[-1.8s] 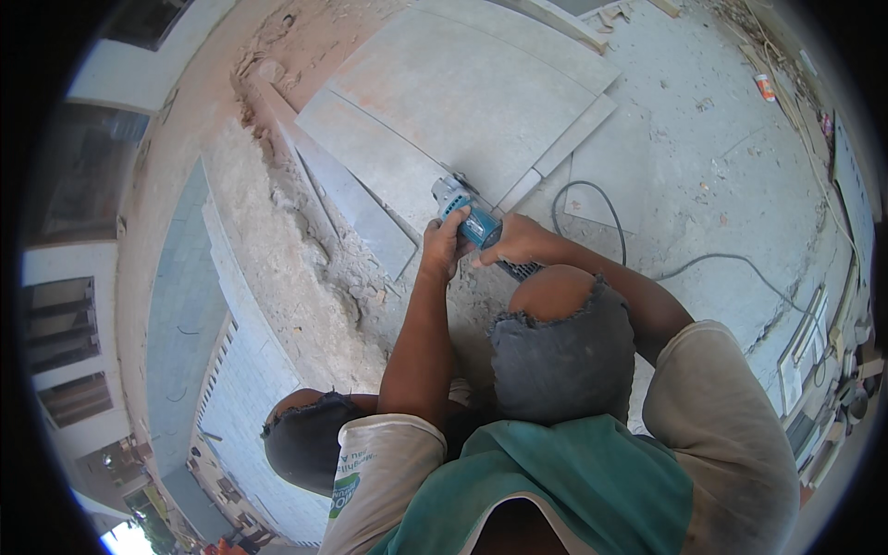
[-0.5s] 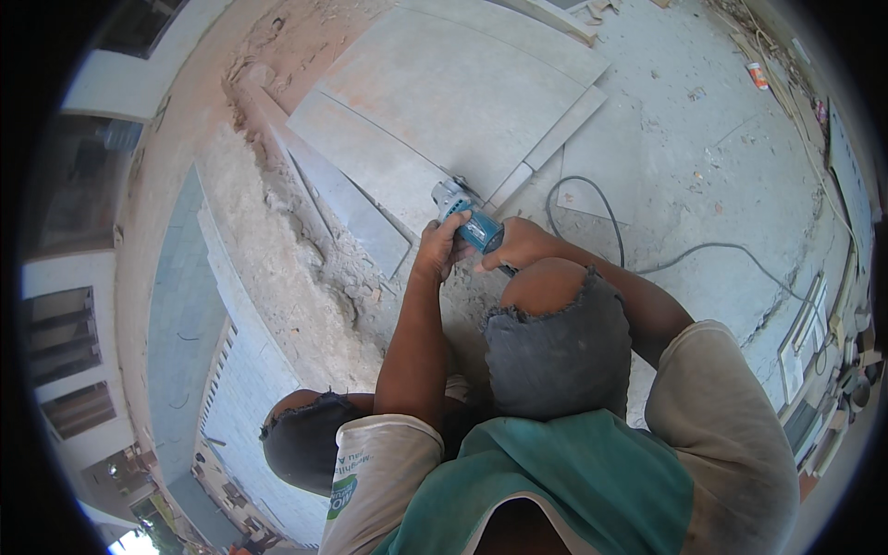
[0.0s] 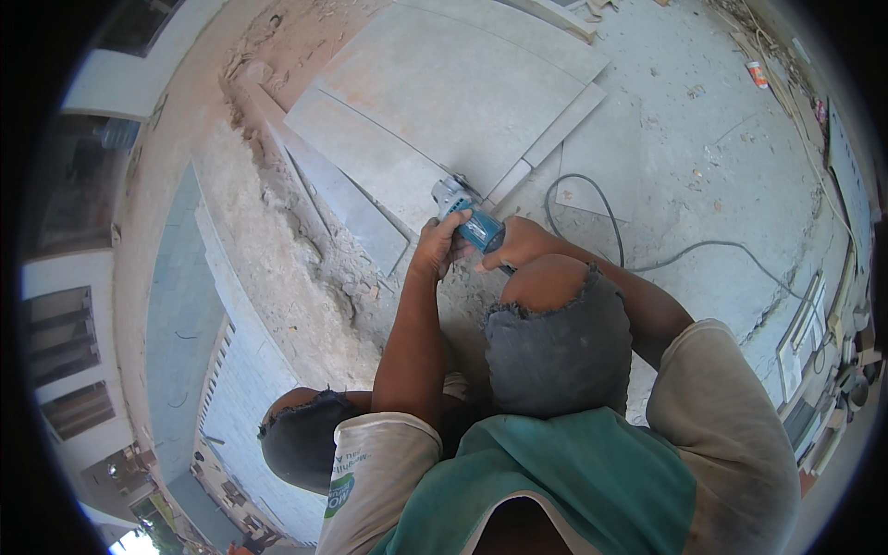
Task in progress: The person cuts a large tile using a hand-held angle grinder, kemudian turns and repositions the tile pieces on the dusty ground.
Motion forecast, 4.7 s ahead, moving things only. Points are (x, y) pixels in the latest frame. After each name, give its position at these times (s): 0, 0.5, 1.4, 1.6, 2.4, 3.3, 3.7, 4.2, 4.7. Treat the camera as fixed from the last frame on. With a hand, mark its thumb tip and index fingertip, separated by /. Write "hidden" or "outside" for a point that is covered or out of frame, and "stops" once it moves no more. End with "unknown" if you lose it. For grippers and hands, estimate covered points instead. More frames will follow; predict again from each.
teal corded angle grinder: (479, 226) (480, 229) (482, 231) (482, 232) (445, 143) (595, 154) (634, 156) (619, 152) (612, 151)
grey rectangular tile strip: (369, 151) (369, 151) (369, 151) (369, 151) (369, 151) (369, 151) (379, 170) (370, 165) (302, 204)
left hand: (466, 211)/(464, 217) (466, 213)/(468, 219) (469, 215)/(472, 222) (470, 217)/(472, 221) (461, 152)/(465, 151) (582, 224)/(572, 212) (376, 189)/(379, 204) (382, 202)/(395, 214) (323, 244)/(339, 251)
right hand: (486, 270)/(501, 257) (488, 270)/(505, 259) (490, 272)/(508, 260) (492, 271)/(510, 258) (485, 165)/(500, 157) (613, 166)/(619, 171) (632, 175)/(644, 182) (613, 175)/(643, 179) (606, 169)/(646, 173)

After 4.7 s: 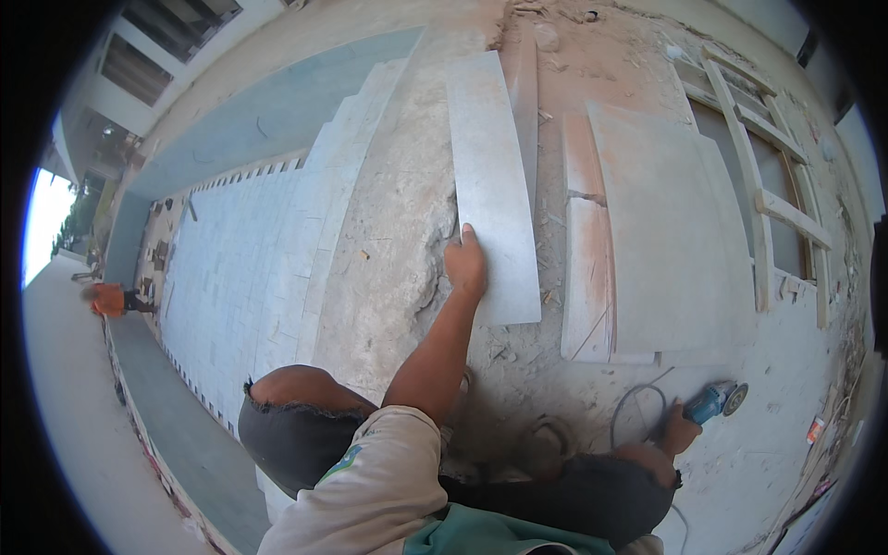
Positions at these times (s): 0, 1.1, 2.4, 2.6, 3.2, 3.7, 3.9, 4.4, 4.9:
large grey tile: (666, 232) (666, 232) (664, 249) (664, 249) (653, 235) (613, 243) (595, 240) (599, 228) (592, 233)
grey rectangular tile strip: (495, 190) (380, 209) (396, 196) stops
left hand: (464, 229)/(466, 245) (363, 233)/(354, 248) (610, 234)/(598, 238) (612, 231)/(602, 237) (607, 220)/(603, 232) (526, 198)/(518, 205) (489, 187)/(482, 195) (475, 192)/(469, 198) (444, 242)/(435, 242)
right hand: (677, 399)/(693, 427) (675, 401)/(689, 427) (673, 397)/(688, 423) (671, 399)/(689, 426) (679, 403)/(699, 431) (737, 354)/(746, 357) (697, 341)/(700, 350) (644, 354)/(647, 369) (636, 354)/(639, 369)

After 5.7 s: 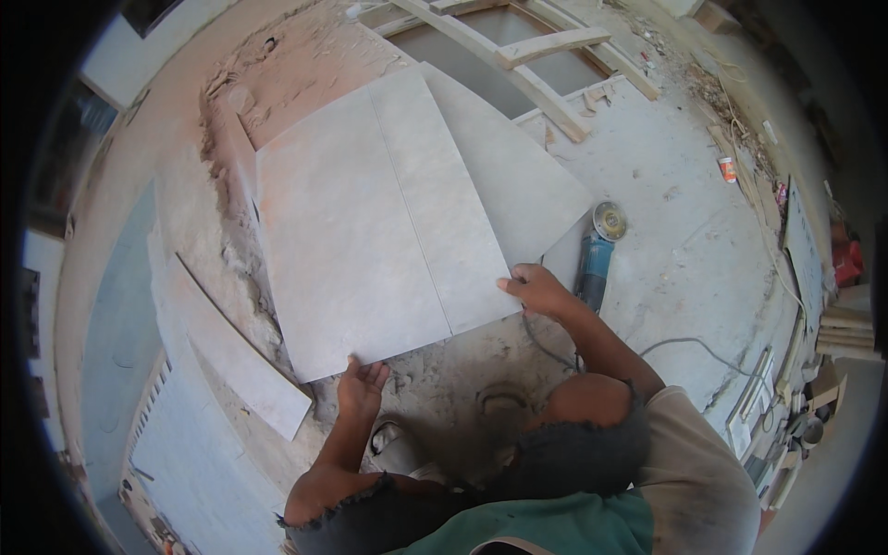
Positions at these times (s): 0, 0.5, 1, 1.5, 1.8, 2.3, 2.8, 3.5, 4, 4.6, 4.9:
large grey tile: (375, 225) (359, 235) (346, 249) (321, 291) (318, 289) (305, 316) (309, 311) (283, 301) (270, 286) (434, 269) (444, 277)
left hand: (348, 356)/(362, 355) (349, 356)/(364, 354) (339, 351)/(350, 350) (269, 366)/(280, 360) (238, 367)/(248, 364) (229, 430)/(241, 427) (243, 436)/(253, 430) (224, 429)/(236, 424) (184, 409)/(203, 415) (314, 187)/(301, 210) (332, 190)/(314, 210)
right hand: (499, 283)/(512, 290) (504, 270)/(518, 281) (506, 272)/(523, 282) (458, 345)/(471, 347) (442, 300)/(460, 300) (404, 175)/(419, 170) (387, 166)/(408, 162) (372, 139)/(390, 142) (403, 156)/(424, 169) (637, 317)/(620, 326) (637, 325)/(625, 339)

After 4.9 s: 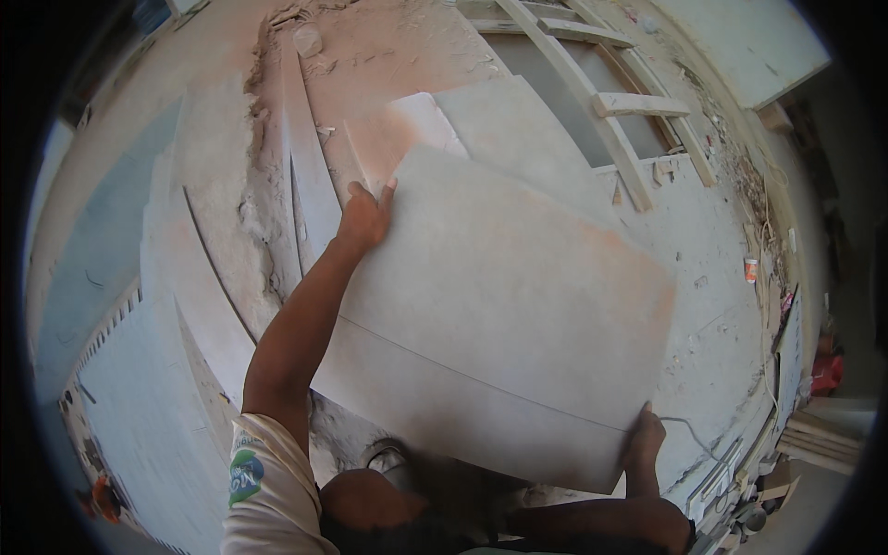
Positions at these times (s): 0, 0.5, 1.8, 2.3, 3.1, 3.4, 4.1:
teal corded angle grinder: (616, 346) (616, 346) (616, 346) (616, 346) (616, 346) (616, 346) (626, 330)
large grey tile: (493, 316) (491, 314) (453, 232) (460, 259) (454, 239) (463, 210) (454, 225)
left hand: (394, 182)/(361, 195) (351, 377)/(355, 408) (318, 211)/(311, 220) (369, 293)/(373, 298) (363, 254)/(366, 258) (366, 259)/(367, 262) (404, 334)/(397, 334)
right hand: (650, 404)/(633, 412) (652, 397)/(636, 402) (595, 296)/(608, 293) (591, 232)/(603, 233) (584, 204)/(604, 201) (607, 240)/(627, 228) (601, 339)/(635, 347)

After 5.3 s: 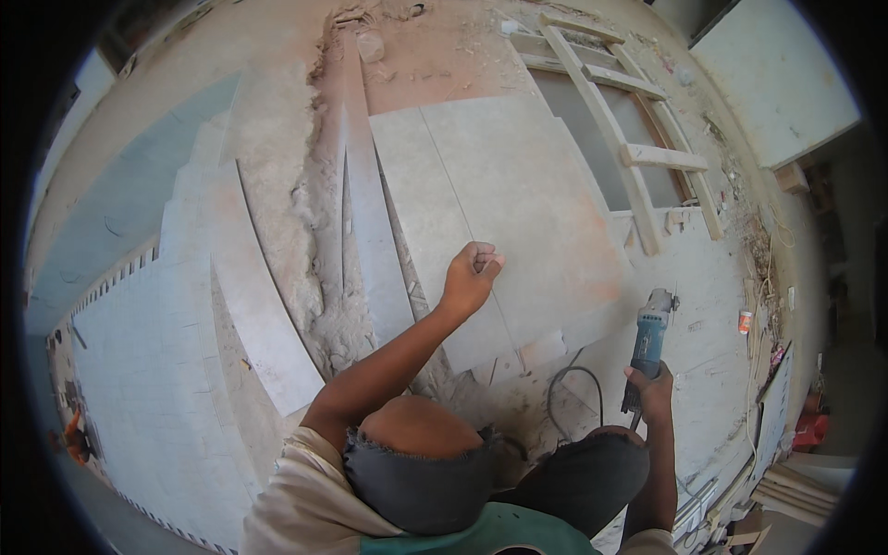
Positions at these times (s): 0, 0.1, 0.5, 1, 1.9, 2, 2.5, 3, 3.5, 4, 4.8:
teal corded angle grinder: (647, 348) (640, 316) (491, 200) (462, 146) (420, 125) (417, 126) (404, 120) stops
left hand: (501, 258)/(490, 251) (542, 263)/(531, 260) (508, 197)/(498, 196) (461, 132)/(443, 142) (433, 180)/(441, 203) (416, 171)/(426, 196) (417, 126)/(415, 138) stops
right hand: (627, 372)/(640, 363) (627, 349)/(639, 335) (509, 255)/(519, 230) (453, 176)/(463, 171) (412, 158)/(428, 158) (409, 159)/(425, 159) (400, 157)/(413, 155) (399, 146)/(413, 150) stops

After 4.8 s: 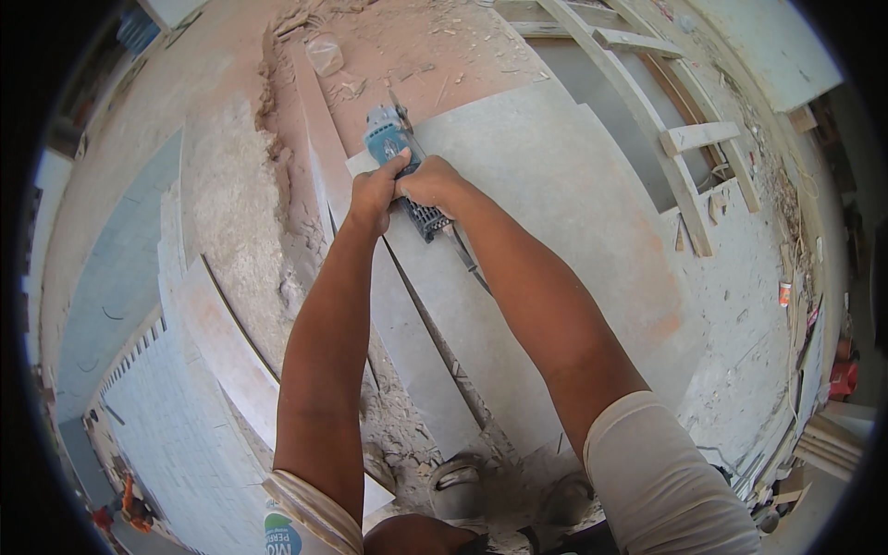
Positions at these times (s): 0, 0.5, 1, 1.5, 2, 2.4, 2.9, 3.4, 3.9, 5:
teal corded angle grinder: (394, 154) (397, 158) (398, 159) (400, 163) (402, 165) (403, 168) (407, 172) (409, 176) (411, 178) (415, 184)
left hand: (407, 153)/(406, 169) (409, 157)/(410, 173) (410, 159)/(411, 174) (414, 163)/(414, 178) (416, 166)/(415, 180) (418, 169)/(417, 184) (421, 173)/(421, 188) stops
right hand: (396, 195)/(415, 190) (400, 199)/(416, 194) (401, 200)/(416, 195) (405, 206)/(420, 199) (408, 208)/(421, 202) (409, 212)/(422, 207) (412, 216)/(426, 210) (415, 221)/(429, 214) (415, 223)/(429, 217) (422, 231)/(434, 225)

